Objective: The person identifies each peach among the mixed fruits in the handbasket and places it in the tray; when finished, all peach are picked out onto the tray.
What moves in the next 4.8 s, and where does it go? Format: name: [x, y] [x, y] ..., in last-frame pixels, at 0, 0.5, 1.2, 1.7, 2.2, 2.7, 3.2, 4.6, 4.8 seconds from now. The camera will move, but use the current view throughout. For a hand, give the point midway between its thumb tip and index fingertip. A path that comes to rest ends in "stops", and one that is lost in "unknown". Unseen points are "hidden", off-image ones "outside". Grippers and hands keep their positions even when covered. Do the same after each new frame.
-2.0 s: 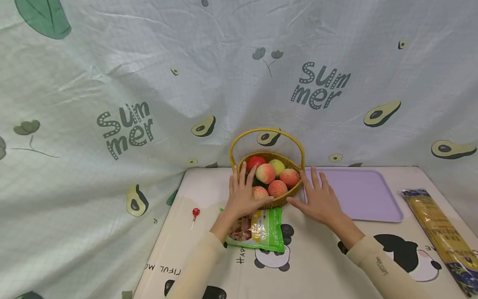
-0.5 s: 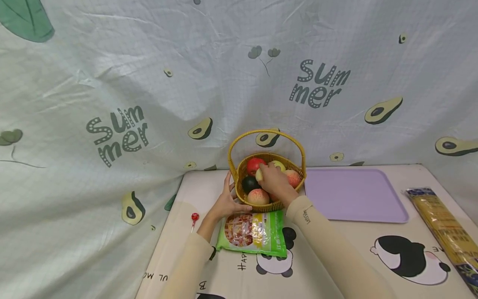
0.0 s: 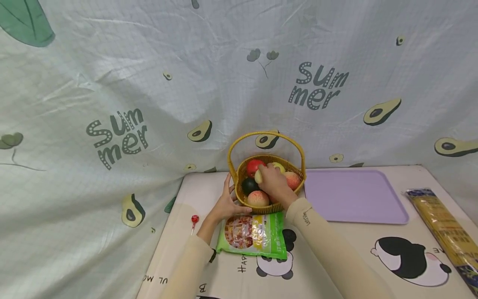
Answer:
pale yellow-pink peach: [261, 176] [263, 162] [333, 153] [324, 181] [313, 183] [313, 184] [313, 188] [318, 201] [318, 201]
right hand: [256, 175] [258, 162] [327, 152] [320, 180] [309, 182] [309, 182] [308, 186] [304, 185] [288, 172]

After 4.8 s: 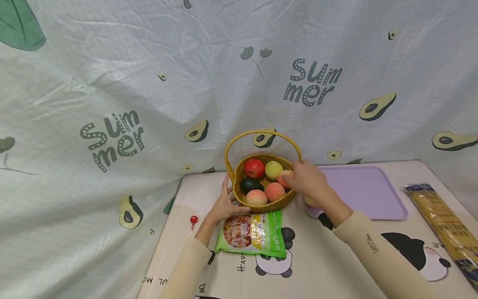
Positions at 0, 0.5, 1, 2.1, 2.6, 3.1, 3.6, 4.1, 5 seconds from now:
pale yellow-pink peach: [256, 198] [253, 198] [252, 198] [266, 159] [339, 162] [342, 195] [339, 194] [334, 189] [336, 189]
right hand: [284, 170] [247, 192] [247, 195] [261, 157] [334, 157] [338, 189] [336, 185] [335, 189] [337, 189]

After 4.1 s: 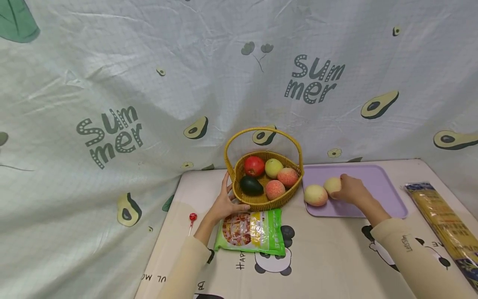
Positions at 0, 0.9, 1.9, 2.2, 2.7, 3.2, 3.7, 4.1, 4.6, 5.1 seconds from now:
reddish peach: [275, 190] [275, 190] [275, 190] [273, 189] [270, 187] [271, 187] [259, 171] [305, 142] [369, 160] [366, 186]
right hand: [335, 187] [337, 188] [263, 179] [261, 191] [260, 190] [261, 189] [255, 170] [296, 142] [362, 158] [361, 183]

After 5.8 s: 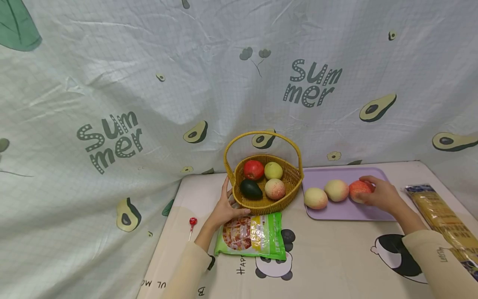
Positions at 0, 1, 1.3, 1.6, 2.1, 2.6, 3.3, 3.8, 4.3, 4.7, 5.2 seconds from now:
pink-yellow peach: [275, 189] [275, 189] [275, 189] [275, 189] [271, 189] [272, 187] [266, 170] [329, 148] [386, 177] [385, 191] [380, 195]
right hand: [355, 188] [357, 184] [330, 167] [282, 175] [264, 189] [267, 187] [261, 173] [323, 150] [382, 176] [380, 190] [372, 191]

